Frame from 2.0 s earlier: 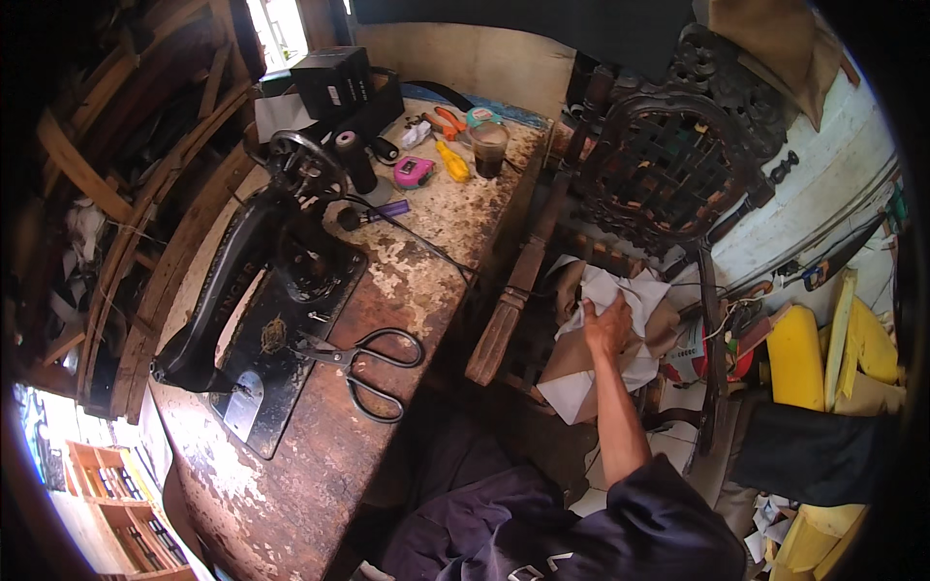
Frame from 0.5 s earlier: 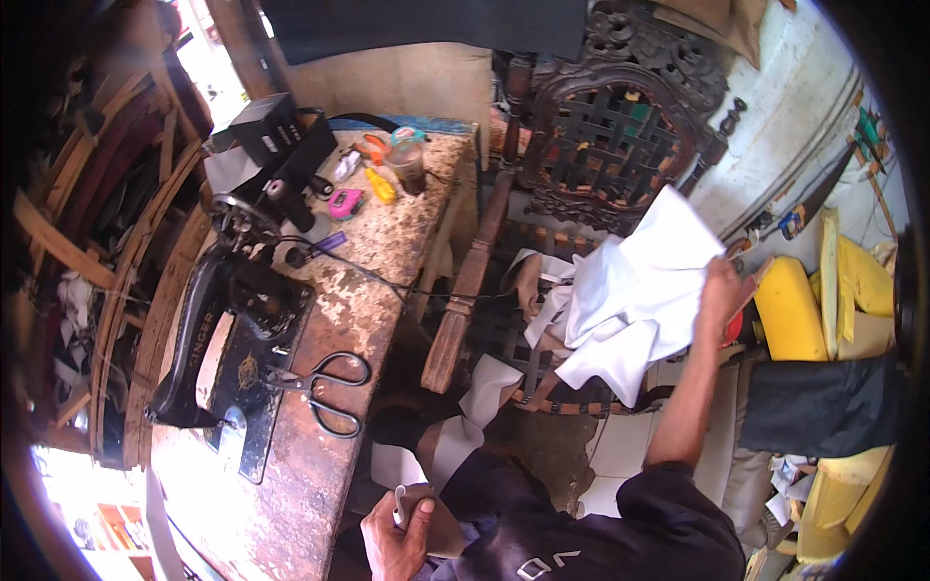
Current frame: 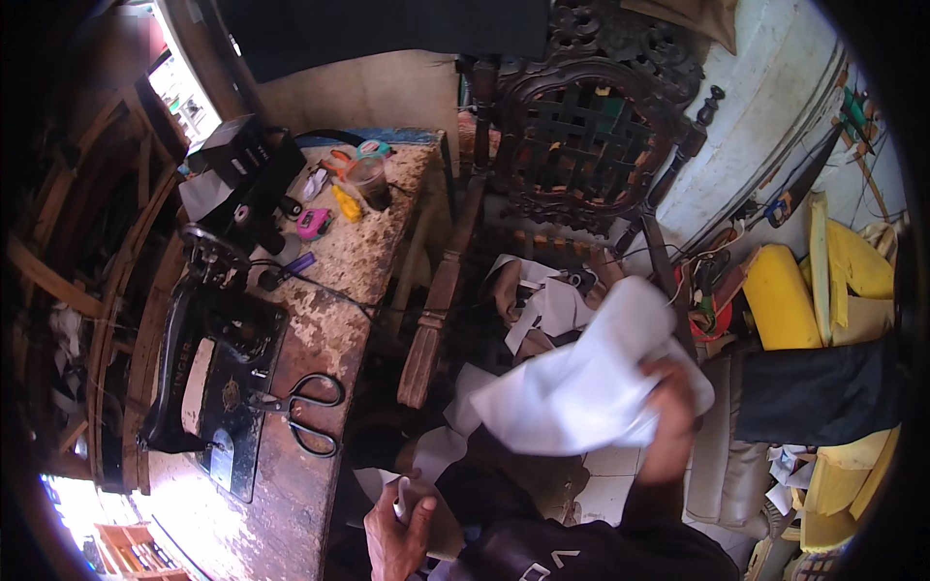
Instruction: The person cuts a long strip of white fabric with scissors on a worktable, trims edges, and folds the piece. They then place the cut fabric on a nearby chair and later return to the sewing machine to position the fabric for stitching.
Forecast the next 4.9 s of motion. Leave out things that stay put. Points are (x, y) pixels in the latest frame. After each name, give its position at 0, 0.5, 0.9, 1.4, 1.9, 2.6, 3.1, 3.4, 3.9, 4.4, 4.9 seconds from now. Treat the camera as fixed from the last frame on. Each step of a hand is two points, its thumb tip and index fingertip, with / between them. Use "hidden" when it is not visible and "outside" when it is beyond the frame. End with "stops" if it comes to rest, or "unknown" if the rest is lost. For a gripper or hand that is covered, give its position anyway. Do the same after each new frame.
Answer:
wide white fabric sheet: (589, 378) (496, 513) (476, 518) (427, 451) (378, 499) (689, 197) (551, 315) stops
long brown and white fabric strip: (436, 455) (410, 481) (472, 428) (517, 347) (470, 388) (418, 459) (423, 506) (585, 307) (555, 338) (555, 338) (614, 311)
crumpled brown and white fabric strip: (541, 302) (541, 302) (541, 302) (541, 302) (541, 302) (541, 302) (541, 302) (541, 302) (507, 276) (531, 248) (642, 166)
left hand: (436, 496)/(421, 483) (470, 523)/(445, 490) (411, 535)/(382, 513) (316, 541)/(303, 537) (290, 550)/(285, 541) (326, 531)/(336, 529) (370, 535)/(369, 504) (300, 534)/(300, 518) (298, 525)/(296, 517) (295, 516)/(297, 513) (309, 492)/(310, 482)
right hand: (656, 378)/(642, 357) (469, 480)/(454, 474) (502, 415)/(485, 397) (569, 319)/(568, 312) (453, 535)/(428, 507) (628, 228)/(630, 220) (462, 505)/(436, 487) (713, 272)/(728, 249) (501, 297)/(510, 280) (545, 214)/(547, 220) (736, 58)/(708, 54)

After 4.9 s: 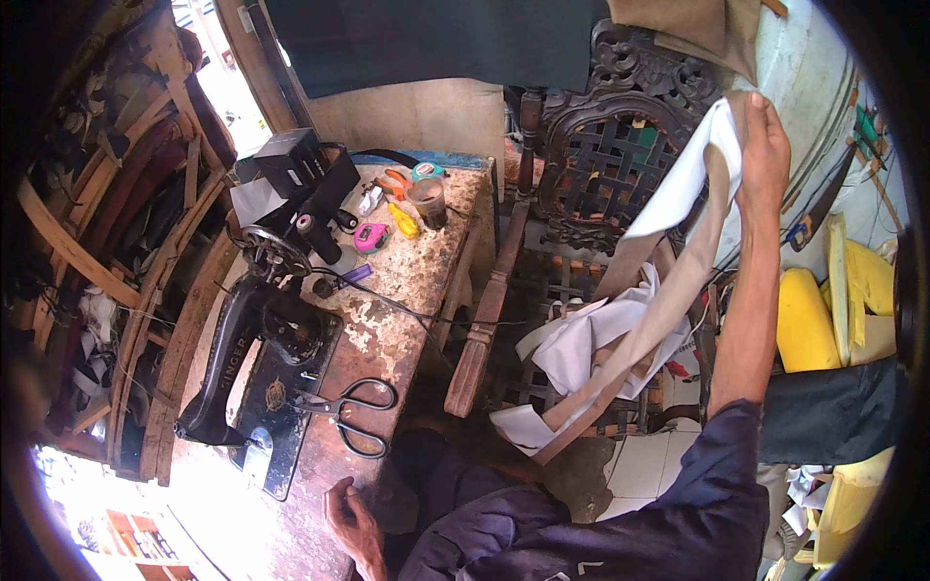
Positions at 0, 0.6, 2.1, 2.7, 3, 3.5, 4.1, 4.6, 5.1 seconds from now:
long brown and white fabric strip: (654, 322) (598, 403) hidden hidden hidden hidden hidden hidden hidden
crumpled brown and white fabric strip: (676, 196) (615, 242) hidden hidden hidden hidden hidden hidden hidden
left hand: (347, 493)/(348, 484) (336, 529)/(333, 520) (362, 505)/(371, 509) unknown
right hand: (757, 96)/(732, 92) (605, 334)/(612, 322) (490, 378)/(496, 372) outside/(283, 563) outside/(293, 552) outside/(295, 548) outside outside/(187, 569) (234, 541)/(241, 544)

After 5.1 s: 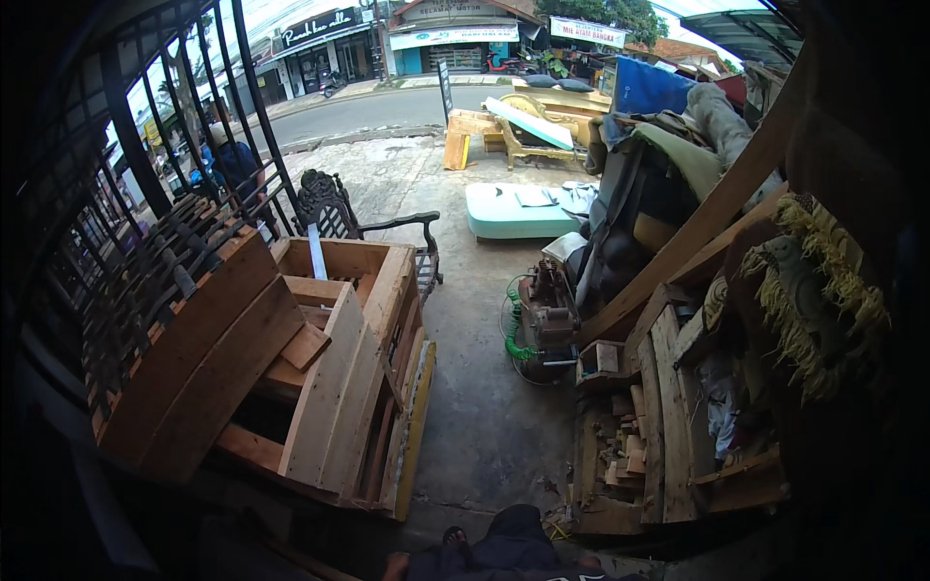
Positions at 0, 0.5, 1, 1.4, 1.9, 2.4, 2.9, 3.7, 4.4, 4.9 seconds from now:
white fabric panel with brown backing: (533, 198) (533, 198) (533, 198) (533, 198) (535, 207) (521, 171) (493, 155) (513, 164) (505, 182) (485, 186)
left hand: (410, 552)/(412, 555) (441, 356)/(443, 360) (447, 243)/(449, 248) (462, 215)/(463, 219) (455, 238)/(453, 243) (483, 186)/(480, 189) (484, 166)/(496, 167) (523, 165)/(530, 163) (520, 181)/(524, 184) (514, 182)/(511, 185)
right hand: (569, 558)/(566, 562) (552, 396)/(551, 400) (519, 229)/(518, 232) (535, 220)/(534, 225) (553, 211)/(560, 216) (521, 180)/(520, 177) (494, 158)/(495, 155) (508, 159)/(508, 166) (501, 181)/(500, 183) (480, 179)/(480, 183)

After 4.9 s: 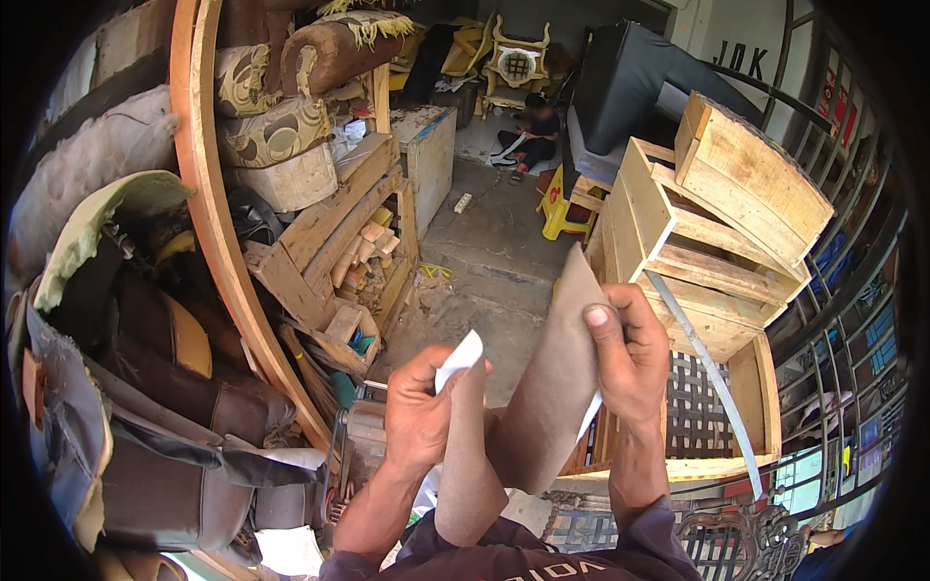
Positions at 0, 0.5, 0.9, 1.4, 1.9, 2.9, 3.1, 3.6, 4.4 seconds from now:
white fabric panel with brown backing: (559, 370) (518, 135) (553, 271) (523, 424) (536, 429) (567, 114) (540, 82) (474, 59) (496, 41)
white fabric panel with brown backing: (465, 458) (490, 201) (436, 334) (454, 469) (461, 440) (495, 121) (489, 106) (455, 82) (488, 54)
left hand: (468, 376)/(479, 369) (479, 116)/(477, 120) (422, 301)/(411, 293) (472, 502)/(468, 489) (466, 444)/(461, 444) (467, 102)/(469, 106) (460, 79)/(463, 82) (440, 70)/(449, 73) (474, 49)/(476, 52)
right hand: (588, 310)/(585, 305) (508, 112)/(504, 116) (657, 151)/(657, 158) (565, 390)/(569, 394) (586, 383)/(595, 383) (574, 94)/(569, 89) (547, 87)/(539, 77) (458, 78)/(462, 69) (490, 53)/(492, 51)

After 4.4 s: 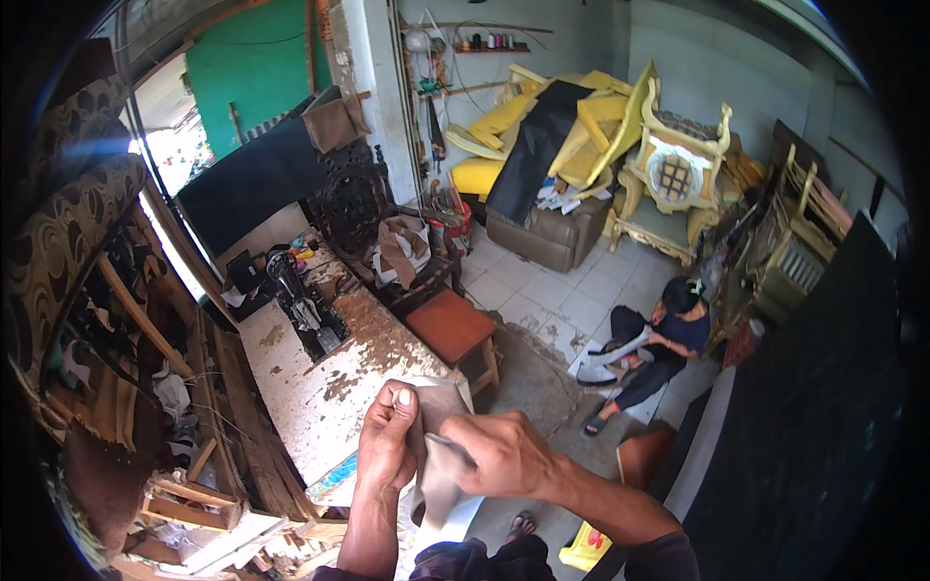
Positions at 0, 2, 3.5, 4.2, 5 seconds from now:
white fabric panel with brown backing: (440, 458) (460, 267) (389, 273) (335, 259) (394, 339)
white fabric panel with brown backing: (436, 447) (460, 267) (389, 273) (335, 259) (394, 339)
left hand: (410, 391)/(415, 405) (434, 279)/(429, 285) (401, 329)/(394, 335) (385, 348)/(379, 352) (417, 412)/(417, 426)
right hand: (446, 447)/(456, 442) (419, 241)/(409, 239) (337, 210)/(327, 210) (272, 189)/(267, 189) (337, 309)/(336, 312)

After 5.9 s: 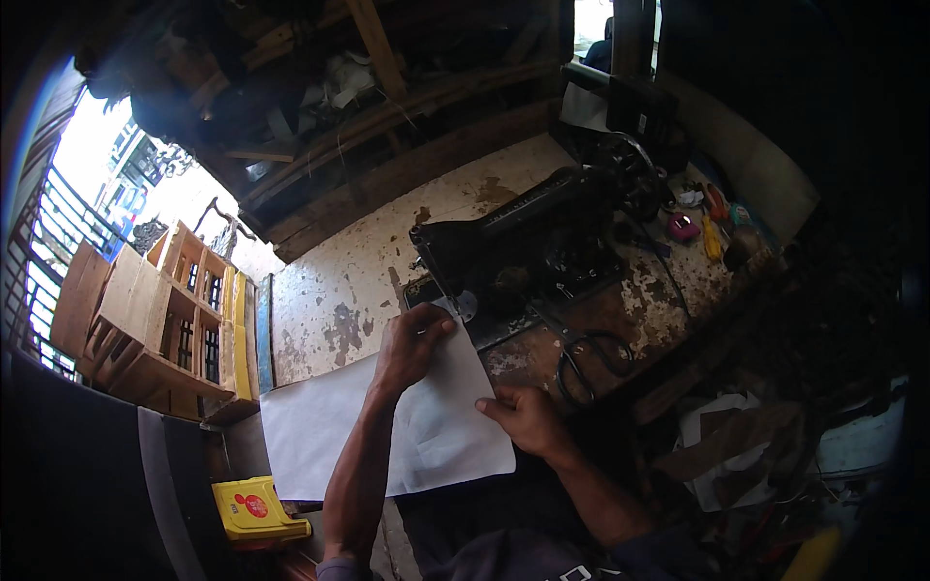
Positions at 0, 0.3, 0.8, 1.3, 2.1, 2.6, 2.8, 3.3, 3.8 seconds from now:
left hand: (452, 323)/(447, 321) (454, 325)/(450, 324) (448, 317)/(445, 318) (449, 313)/(446, 311) (452, 329)/(455, 312) (473, 357)/(462, 324) (471, 353)/(460, 321) (473, 343)/(457, 317) (477, 341)/(461, 319)
right hand: (476, 399)/(485, 405) (478, 410)/(489, 409) (490, 433)/(501, 433) (494, 442)/(506, 445) (499, 442)/(513, 446) (499, 444)/(511, 448) (500, 440)/(510, 443) (506, 345)/(507, 347) (478, 283)/(477, 271)

